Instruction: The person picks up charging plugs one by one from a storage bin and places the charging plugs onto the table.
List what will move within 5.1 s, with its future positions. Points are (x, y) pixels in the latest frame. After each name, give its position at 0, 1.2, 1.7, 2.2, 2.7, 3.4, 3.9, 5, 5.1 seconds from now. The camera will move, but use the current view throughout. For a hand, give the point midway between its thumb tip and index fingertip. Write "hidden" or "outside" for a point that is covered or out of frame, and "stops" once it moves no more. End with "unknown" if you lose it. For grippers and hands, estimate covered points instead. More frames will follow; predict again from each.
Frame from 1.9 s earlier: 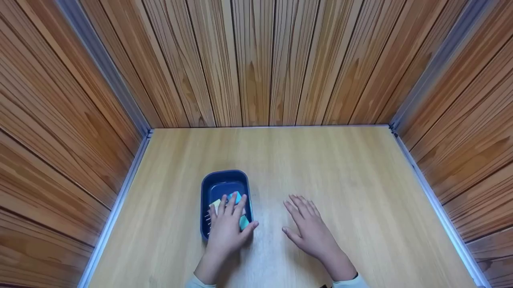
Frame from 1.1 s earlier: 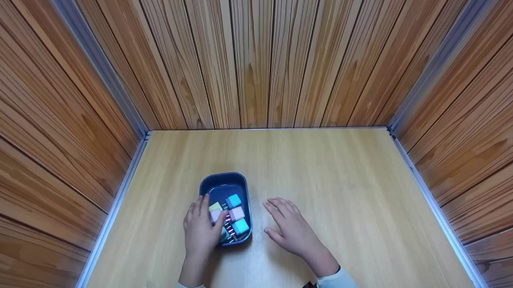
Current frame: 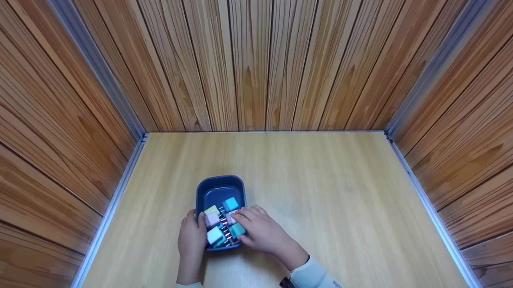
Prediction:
teal green charging plug: (237, 230) (233, 231) (234, 232) hidden hidden hidden (236, 231) (251, 204) (255, 202)
right hand: (237, 226) (233, 232) (234, 232) (232, 229) (233, 230) (233, 231) (236, 231) (252, 204) (255, 201)

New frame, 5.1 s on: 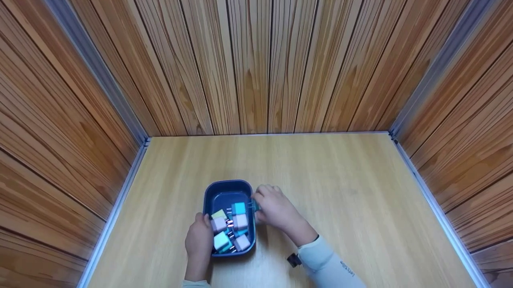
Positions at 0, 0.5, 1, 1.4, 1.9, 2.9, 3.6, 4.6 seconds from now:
teal green charging plug: (257, 206) (264, 201) (264, 198) (265, 198) (265, 198) (266, 197) stops
right hand: (257, 205) (264, 199) (266, 196) (268, 195) (269, 194) (269, 194) (268, 195) (263, 188)

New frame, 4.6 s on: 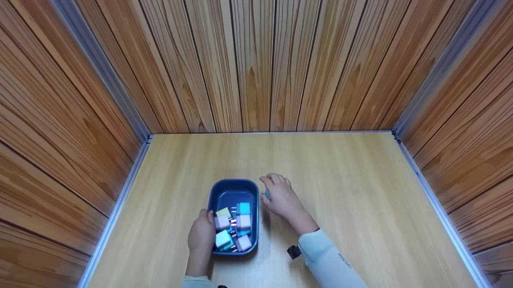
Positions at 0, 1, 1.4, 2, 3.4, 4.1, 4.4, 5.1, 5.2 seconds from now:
right hand: (265, 186) (250, 210) (245, 218) (245, 221) (241, 222) stops

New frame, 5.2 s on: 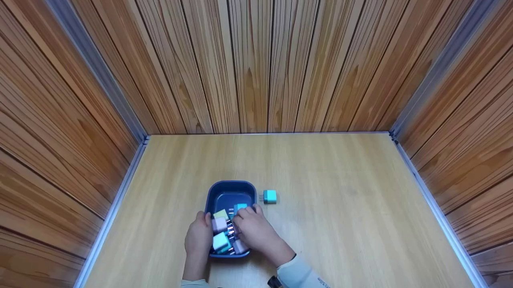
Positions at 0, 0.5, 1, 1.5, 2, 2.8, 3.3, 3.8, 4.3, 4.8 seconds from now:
pink charging plug: (236, 226) (237, 226) (237, 225) (237, 225) (238, 225) (243, 223) (249, 220) (254, 217) (260, 216) (263, 215)
right hand: (238, 227) (237, 227) (238, 226) (239, 226) (240, 226) (243, 224) (248, 221) (255, 217) (260, 215) (263, 213)

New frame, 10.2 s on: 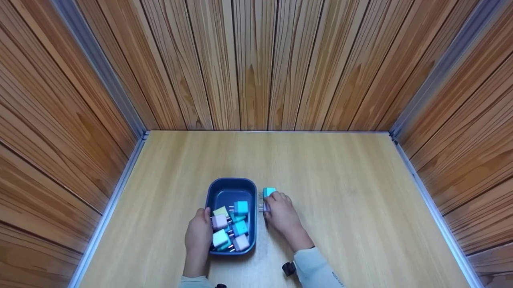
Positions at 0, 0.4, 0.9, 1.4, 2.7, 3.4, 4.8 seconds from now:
right hand: (269, 204) (268, 199) (266, 199) (261, 197) (242, 207) stops

